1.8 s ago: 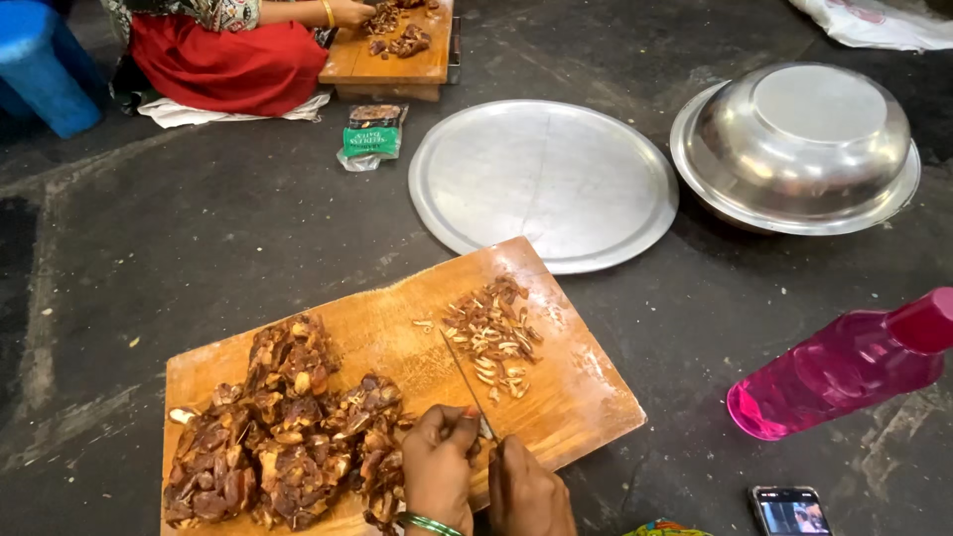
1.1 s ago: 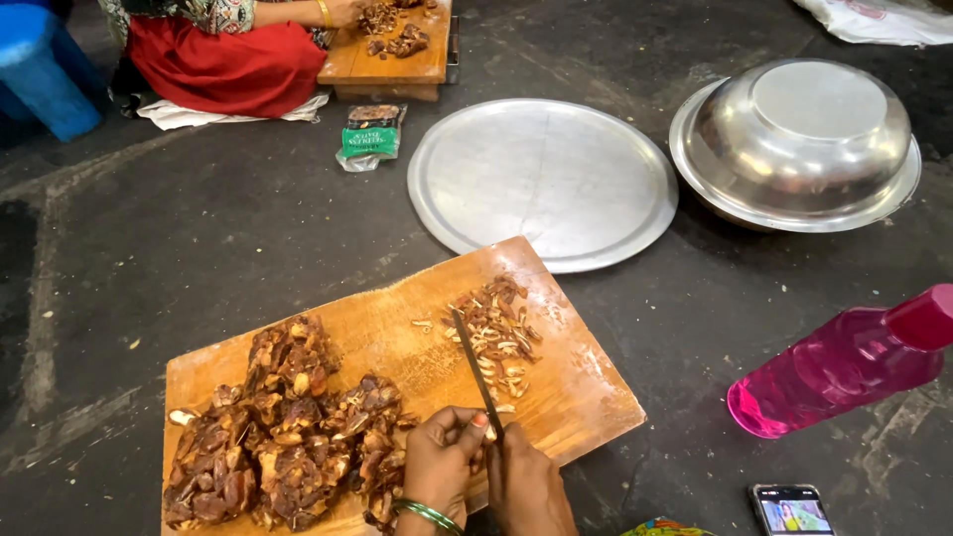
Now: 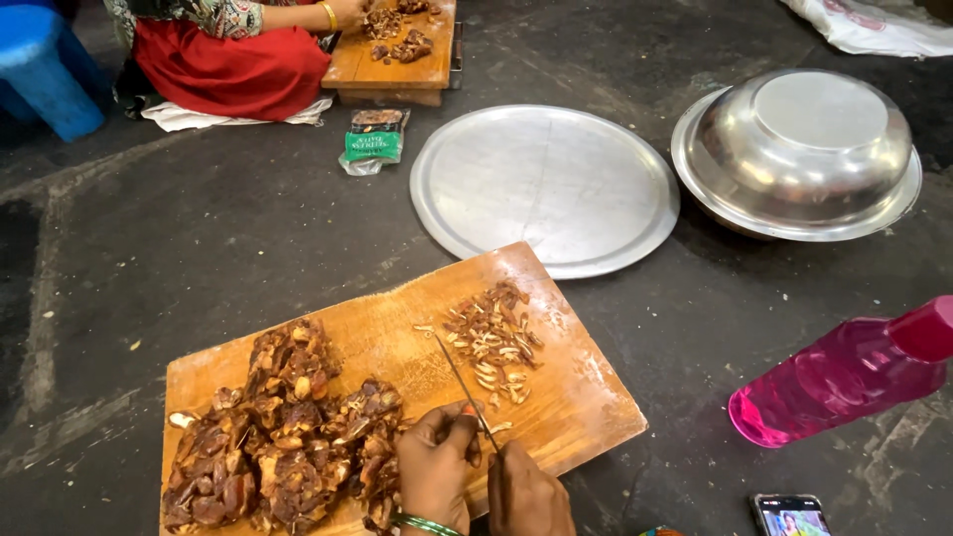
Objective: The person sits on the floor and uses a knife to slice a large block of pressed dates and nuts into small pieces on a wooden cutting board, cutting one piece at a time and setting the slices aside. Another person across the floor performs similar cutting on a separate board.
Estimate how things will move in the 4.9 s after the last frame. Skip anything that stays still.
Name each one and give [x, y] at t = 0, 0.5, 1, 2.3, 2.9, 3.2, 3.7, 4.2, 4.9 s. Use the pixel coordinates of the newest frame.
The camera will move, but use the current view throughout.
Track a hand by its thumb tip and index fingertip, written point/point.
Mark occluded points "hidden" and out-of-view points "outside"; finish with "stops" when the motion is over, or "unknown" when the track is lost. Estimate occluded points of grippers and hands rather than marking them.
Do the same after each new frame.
knife with yellow handle: [485, 427] [489, 428] [495, 420] [551, 403] [486, 440] [514, 415] [499, 422] [494, 433] [498, 437]
small piece of pressed dates and nuts: hidden hidden hidden hidden hidden [405, 402] [472, 413] [472, 419] [481, 417]
left hand: [472, 416]/[477, 406] [479, 417]/[486, 416] [493, 436]/[495, 420] [486, 419]/[483, 391] [385, 435]/[398, 408] [418, 406]/[414, 393] [460, 409]/[470, 396] [462, 407]/[467, 395] [480, 413]/[482, 395]
right hand: [494, 460]/[507, 463] [495, 458]/[508, 455] [500, 448]/[509, 451] [519, 429]/[540, 402] [475, 478]/[471, 456] [496, 434]/[488, 418] [494, 446]/[498, 439] [494, 454]/[501, 453] [495, 460]/[500, 452]

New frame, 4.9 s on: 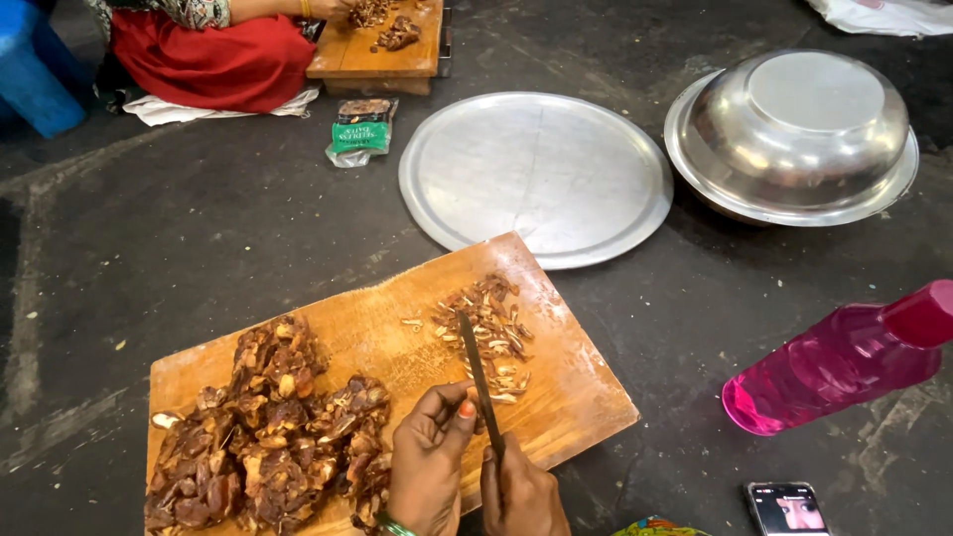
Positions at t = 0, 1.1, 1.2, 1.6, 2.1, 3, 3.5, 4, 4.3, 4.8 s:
knife with yellow handle: [493, 430] [483, 425] [489, 420] [495, 417] [495, 420] [479, 422] [507, 398] [484, 426] stops
small piece of pressed dates and nuts: [475, 411] [464, 410] [467, 401] [472, 395] [450, 410] [463, 423] [487, 427] [468, 423] stops
left hand: [474, 406]/[476, 388] [461, 405]/[459, 382] [463, 405]/[459, 379] [447, 400]/[463, 379] [445, 393]/[443, 385] [458, 413]/[464, 399] [483, 414]/[490, 390] [463, 406]/[461, 391] [461, 409]/[463, 394] [467, 417]/[469, 396]
right hand: [490, 453]/[495, 445] [473, 448]/[471, 433] [482, 447]/[483, 472] [498, 438]/[504, 466] [491, 442]/[496, 437] [488, 437]/[497, 440] [503, 423]/[506, 408] [491, 443]/[502, 452] [492, 442]/[502, 445] [491, 438]/[501, 444]

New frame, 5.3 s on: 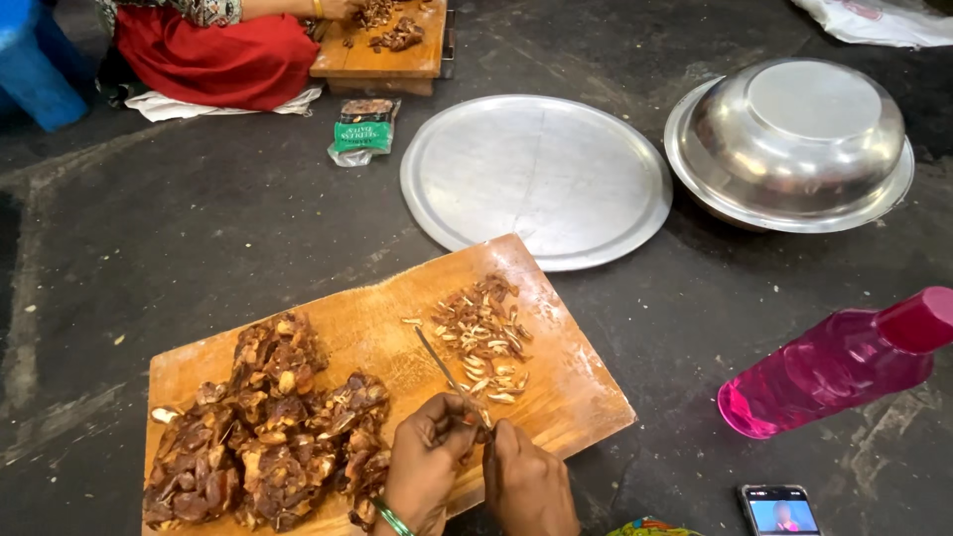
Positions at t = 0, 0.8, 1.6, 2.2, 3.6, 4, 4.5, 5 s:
left hand: [473, 428]/[475, 414] [482, 429]/[486, 420] [456, 408]/[458, 395] [464, 416]/[465, 402] [467, 409]/[468, 396] [471, 409]/[470, 397] [466, 414]/[470, 405] [472, 423]/[474, 412]
right hand: [489, 442]/[499, 442] [496, 426]/[512, 417] [489, 446]/[498, 448] stops

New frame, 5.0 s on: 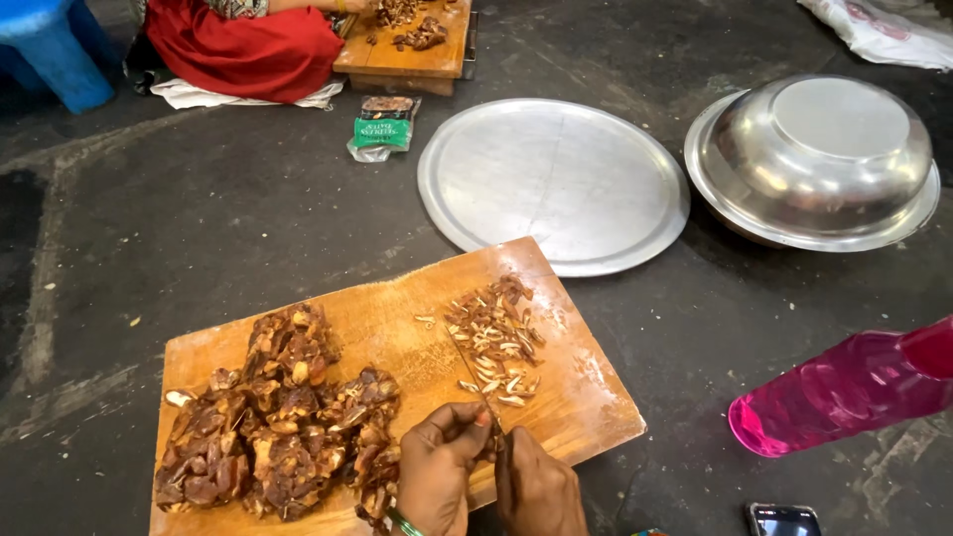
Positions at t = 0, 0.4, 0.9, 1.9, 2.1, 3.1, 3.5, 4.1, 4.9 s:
knife with yellow handle: [496, 424] [500, 426] [495, 426] [499, 419] [499, 420] [500, 428] [509, 413] [537, 398] [572, 397]
left hand: [483, 422]/[485, 412] [491, 427]/[490, 419] [489, 429]/[487, 428] [480, 406]/[481, 419] [477, 410]/[485, 416] [489, 425]/[491, 431] [489, 422]/[487, 428] [501, 439]/[494, 431] [483, 417]/[490, 402]
right hand: [503, 445]/[510, 448] [505, 445]/[512, 445] [497, 445]/[502, 440] [496, 443]/[502, 438] [497, 444]/[502, 437] [502, 442]/[514, 446] [505, 436]/[514, 400] [532, 422]/[531, 403] [557, 389]/[549, 395]

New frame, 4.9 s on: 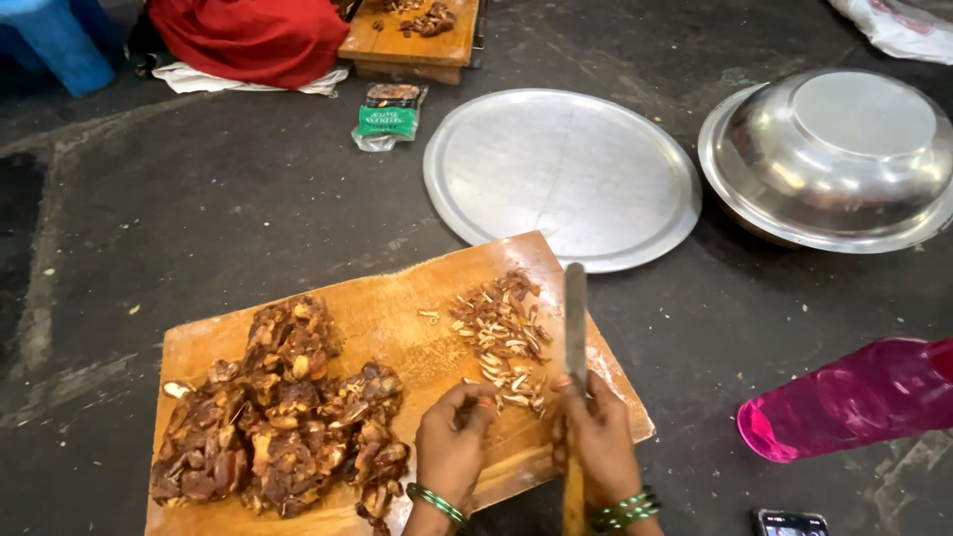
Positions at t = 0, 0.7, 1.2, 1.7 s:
knife with yellow handle: [575, 390] [525, 402] [569, 394] [556, 414]
left hand: [485, 409]/[493, 394] [491, 393]/[492, 373] [404, 393]/[401, 381] [392, 448]/[407, 431]
right hand: [561, 382]/[552, 387] [518, 421]/[519, 417] [549, 388]/[550, 406] [557, 428]/[555, 395]

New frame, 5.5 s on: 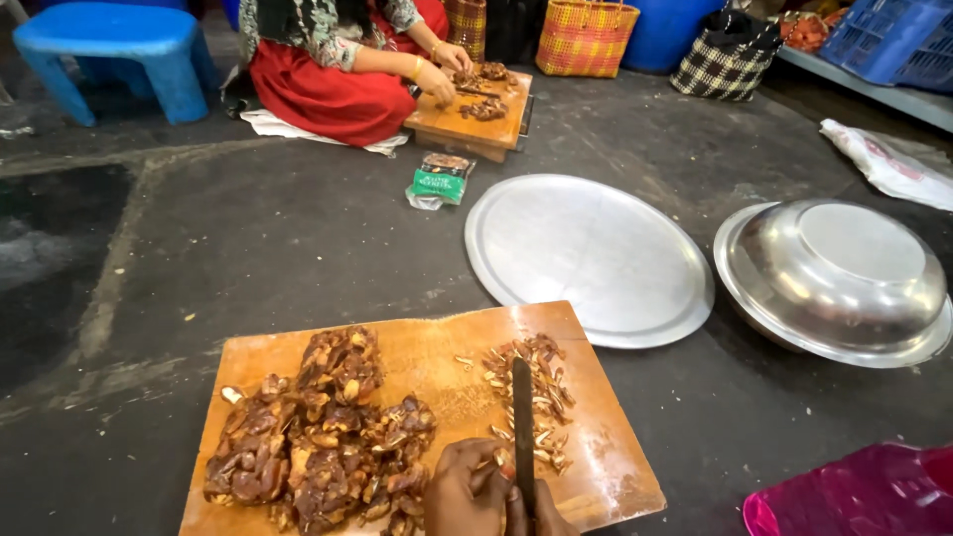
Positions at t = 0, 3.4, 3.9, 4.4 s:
knife with yellow handle: [524, 473] [523, 480] [510, 498] [514, 503]
small piece of pressed dates and nuts: [502, 466] [509, 492] [496, 493] [493, 492]
left hand: [497, 474]/[498, 441] [509, 478]/[513, 470] [491, 472]/[493, 462] [494, 468]/[494, 464]
right hand: [518, 489]/[520, 472] [525, 498]/[525, 496] [519, 508]/[519, 511] [513, 518]/[517, 518]

